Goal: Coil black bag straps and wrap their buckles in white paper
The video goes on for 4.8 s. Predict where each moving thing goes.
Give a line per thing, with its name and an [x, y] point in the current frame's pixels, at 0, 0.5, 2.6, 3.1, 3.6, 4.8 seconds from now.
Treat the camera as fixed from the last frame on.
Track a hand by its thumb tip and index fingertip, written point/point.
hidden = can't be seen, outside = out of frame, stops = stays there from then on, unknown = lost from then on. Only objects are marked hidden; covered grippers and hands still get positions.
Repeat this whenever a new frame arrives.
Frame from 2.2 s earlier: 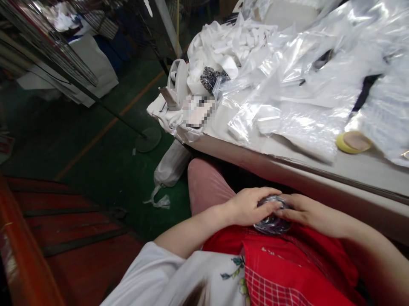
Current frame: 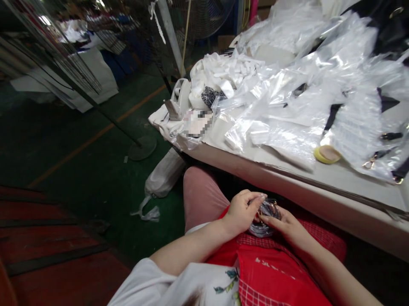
black strap in clear plastic sleeve: [264, 218] [260, 221] hidden hidden hidden [240, 233]
white paper strip: hidden hidden hidden [287, 124] [322, 153] [257, 210]
right hand: [261, 217]/[257, 213] [260, 212]/[259, 211] [323, 138]/[314, 138] [288, 121]/[285, 123] [310, 139]/[306, 132] [270, 210]/[248, 202]

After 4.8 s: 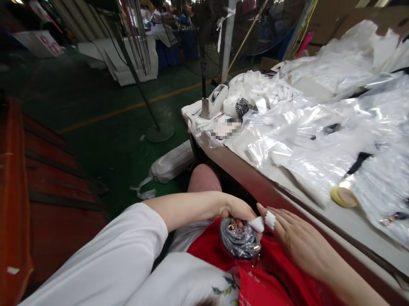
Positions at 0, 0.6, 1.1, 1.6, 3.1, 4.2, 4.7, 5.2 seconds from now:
black strap in clear plastic sleeve: [240, 238] [259, 212] [248, 240] [247, 235] [258, 227] [253, 237] [253, 238] [251, 245]
white paper strip: [262, 223] [271, 206] [271, 216] [267, 221] hidden hidden hidden hidden
white paper strip: hidden hidden hidden hidden [304, 160] [262, 223] [255, 229] [261, 230]
left hand: [262, 239]/[257, 239] [279, 214]/[265, 214] [282, 223]/[264, 231] [282, 207]/[262, 222] [267, 205]/[265, 222] [258, 208]/[259, 221] [259, 215]/[262, 221] [262, 220]/[263, 229]
right hand: [275, 228]/[256, 213] [273, 209]/[270, 229] [272, 230]/[270, 236] [275, 230]/[274, 237] [310, 164]/[307, 165] [274, 232]/[284, 246] [263, 240]/[265, 253] [256, 235]/[260, 246]

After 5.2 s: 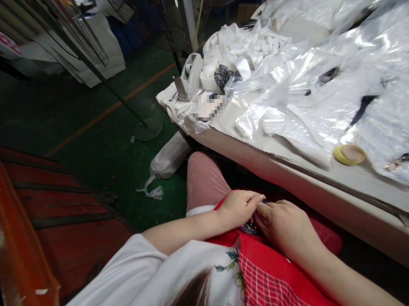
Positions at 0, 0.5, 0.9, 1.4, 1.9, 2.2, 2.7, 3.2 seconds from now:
black strap in clear plastic sleeve: [254, 221] [254, 217] [256, 222] [267, 227] [264, 225] [263, 222] [265, 223] [266, 212]
white paper strip: [262, 205] [263, 215] [264, 213] [270, 201] [270, 198] [270, 196] [278, 194] [279, 195]
left hand: [261, 196]/[265, 203] [258, 196]/[261, 202] [263, 201]/[269, 207] [274, 206]/[266, 218] [272, 200]/[266, 214] [273, 194]/[262, 210] [278, 191]/[264, 209] [264, 178]/[267, 183]
right hand: [258, 211]/[263, 220] [264, 220]/[270, 221] [263, 215]/[266, 218] [269, 193]/[272, 206] [271, 195]/[270, 198] [276, 195]/[270, 192] [287, 193]/[279, 189] [301, 191]/[292, 196]

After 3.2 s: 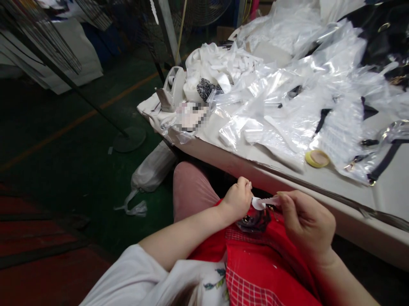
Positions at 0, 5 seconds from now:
black strap with gold buckles: [384, 162] [393, 182]
right hand: [281, 197]/[275, 203] outside

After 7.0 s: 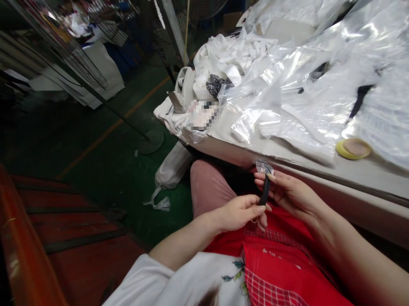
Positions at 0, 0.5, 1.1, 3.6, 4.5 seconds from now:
black strap in clear plastic sleeve: [265, 187] [255, 190] [232, 186] [231, 164] [212, 152]
left hand: [271, 208]/[270, 211] [257, 203]/[253, 215] [227, 164]/[235, 164] [239, 177]/[236, 175] [178, 129]/[201, 135]
right hand: [265, 176]/[261, 172] [262, 184]/[268, 197] [233, 204]/[230, 212] unknown

